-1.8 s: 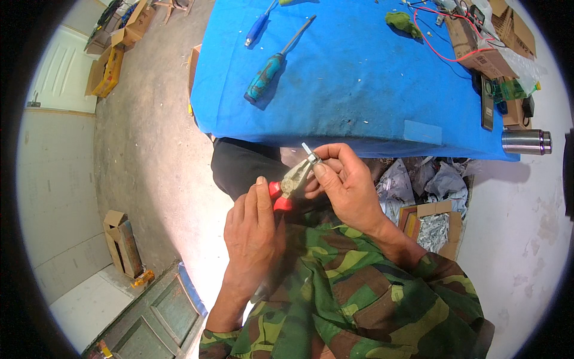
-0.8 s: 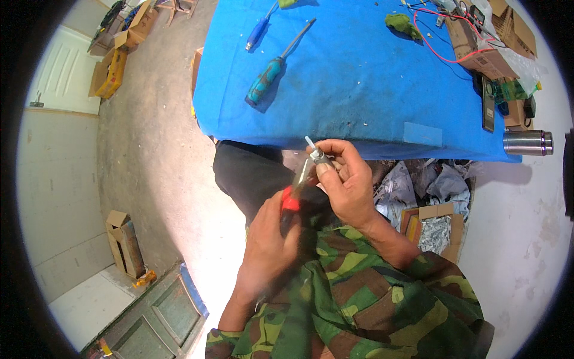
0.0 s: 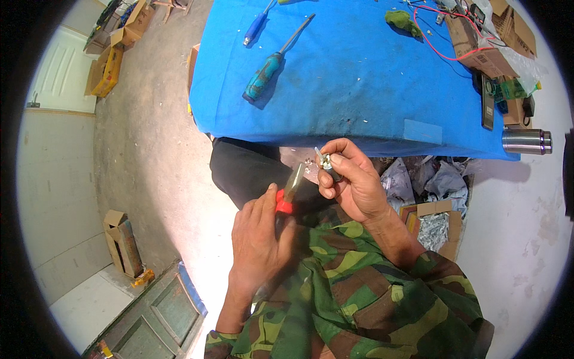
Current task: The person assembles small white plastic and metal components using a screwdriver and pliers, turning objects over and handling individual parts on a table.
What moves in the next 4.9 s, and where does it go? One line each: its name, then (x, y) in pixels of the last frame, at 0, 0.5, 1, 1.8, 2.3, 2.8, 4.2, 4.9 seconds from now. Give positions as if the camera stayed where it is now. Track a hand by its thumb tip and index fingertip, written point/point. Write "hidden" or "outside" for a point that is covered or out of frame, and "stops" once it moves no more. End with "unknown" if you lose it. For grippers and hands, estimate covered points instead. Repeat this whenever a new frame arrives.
red-handled pliers: (289, 194) (292, 193) (293, 193) (289, 193) (293, 194) (290, 189) (286, 176) (291, 183)
left hand: (288, 222)/(273, 185) (289, 221)/(274, 182) (289, 221)/(275, 183) (286, 221)/(276, 184) (287, 225)/(279, 188) (282, 218)/(271, 180) (269, 205)/(270, 162) (279, 210)/(275, 171)
right hand: (335, 155)/(326, 152) (332, 156)/(322, 153) (331, 159)/(327, 155) (330, 164)/(321, 155) (329, 162)/(320, 153) (331, 161)/(321, 154) (338, 154)/(331, 147) (323, 165)/(319, 154)

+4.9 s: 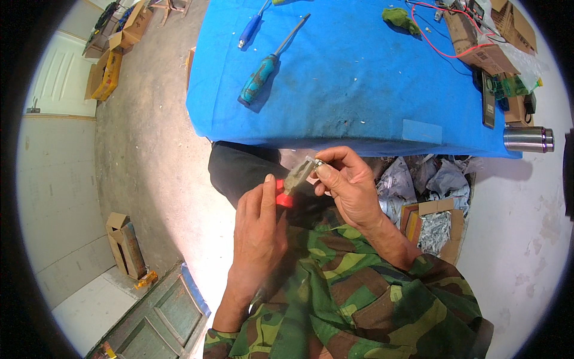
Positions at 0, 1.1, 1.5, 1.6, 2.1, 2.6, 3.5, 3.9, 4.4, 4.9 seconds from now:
red-handled pliers: (289, 187) (282, 198) (284, 205) (283, 203) (282, 202) (275, 202) (277, 198) stops
small metal cylinder component: (321, 165) (312, 180) (312, 177) (312, 177) (309, 174) (320, 156) (312, 174) (311, 178) (303, 184) (308, 178)
small white plastic tube: (309, 159) (297, 168) (293, 171) (294, 173) (292, 171) (309, 145) (299, 163) (302, 170) (296, 175) (302, 167)
left hand: (277, 214)/(272, 175) (274, 220)/(268, 195) (282, 224)/(281, 201) (279, 223)/(277, 200) (281, 221)/(277, 200) (280, 221)/(273, 198) (275, 215)/(260, 184) (276, 216)/(268, 183) (286, 222)/(280, 183) (283, 215)/(282, 188)
right hand: (320, 169)/(316, 157) (312, 185)/(299, 175) (311, 188)/(310, 168) (311, 188)/(310, 168) (309, 184)/(311, 163) (321, 165)/(311, 153) (314, 180)/(305, 166) (318, 176)/(298, 171) (310, 182)/(287, 180) (313, 179)/(296, 171)

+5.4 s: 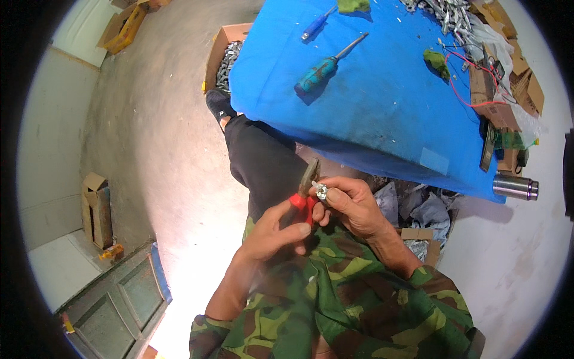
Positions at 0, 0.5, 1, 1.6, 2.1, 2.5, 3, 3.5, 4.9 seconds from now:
red-handled pliers: (304, 192) (284, 201) (275, 206) (278, 210) (281, 216) (277, 217) (270, 212) (297, 206) (295, 202)
small metal cylinder component: (323, 192) (310, 181) (295, 187) (302, 192) (306, 200) (303, 195) (325, 180) (332, 182) (337, 180)
small white plastic tube: (315, 184) (307, 170) (288, 176) (291, 179) (293, 186) (288, 185) (275, 175) (313, 176) (330, 197)
left hand: (308, 226)/(317, 203) (287, 228)/(281, 197) (273, 232)/(259, 197) (272, 235)/(268, 209) (277, 240)/(276, 210) (272, 242)/(273, 213) (273, 235)/(271, 210) (293, 231)/(287, 192) (285, 225)/(283, 190)
right hand: (326, 192)/(309, 189) (313, 183)/(301, 177) (296, 193)/(288, 182) (305, 197)/(294, 187) (309, 203)/(308, 220) (303, 207)/(305, 202) (319, 191)/(319, 191) (336, 183)/(321, 197) (338, 187)/(325, 189)

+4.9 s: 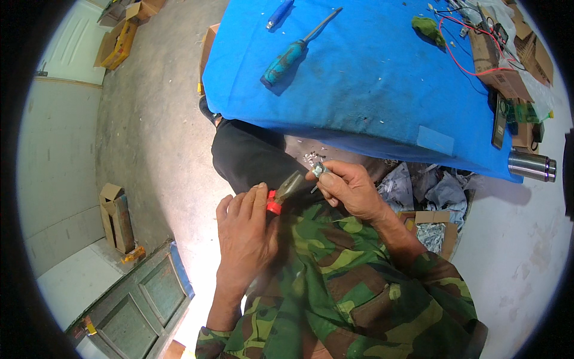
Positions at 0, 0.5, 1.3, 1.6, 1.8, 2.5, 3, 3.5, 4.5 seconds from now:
small metal cylinder component: (320, 171) (321, 176) (322, 174) (321, 172) (342, 145) (369, 143) (369, 141) (361, 151) (350, 167)
left hand: (271, 220)/(265, 185) (277, 220)/(270, 184) (282, 217)/(277, 188) (281, 217)/(277, 189) (280, 217)/(276, 190) (284, 206)/(279, 186) (282, 206)/(278, 187) stops
right hand: (320, 178)/(308, 180) (314, 185)/(310, 169) (315, 184)/(314, 169) (325, 174)/(313, 170) (349, 145)/(331, 149) (369, 146)/(350, 152) (373, 149)/(351, 152) (371, 159)/(350, 160) (350, 173)/(347, 168)

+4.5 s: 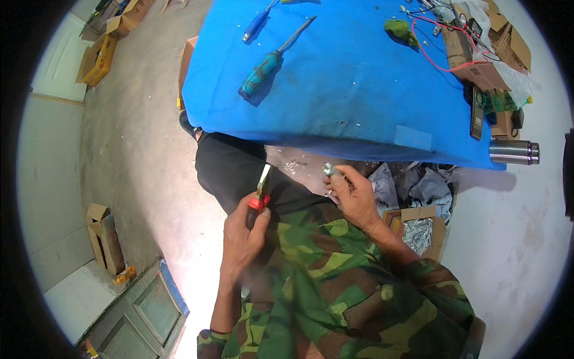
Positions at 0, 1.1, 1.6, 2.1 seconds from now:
red-handled pliers: (260, 197) (285, 209) (282, 207) (281, 206)
small metal cylinder component: (332, 171) (321, 184) (323, 180) (317, 180)
left hand: (266, 210)/(262, 196) (285, 228)/(281, 202) (281, 226)/(277, 198) (277, 221)/(272, 197)
right hand: (332, 178)/(329, 173) (317, 191)/(322, 177) (325, 187)/(315, 172) (328, 182)/(309, 176)

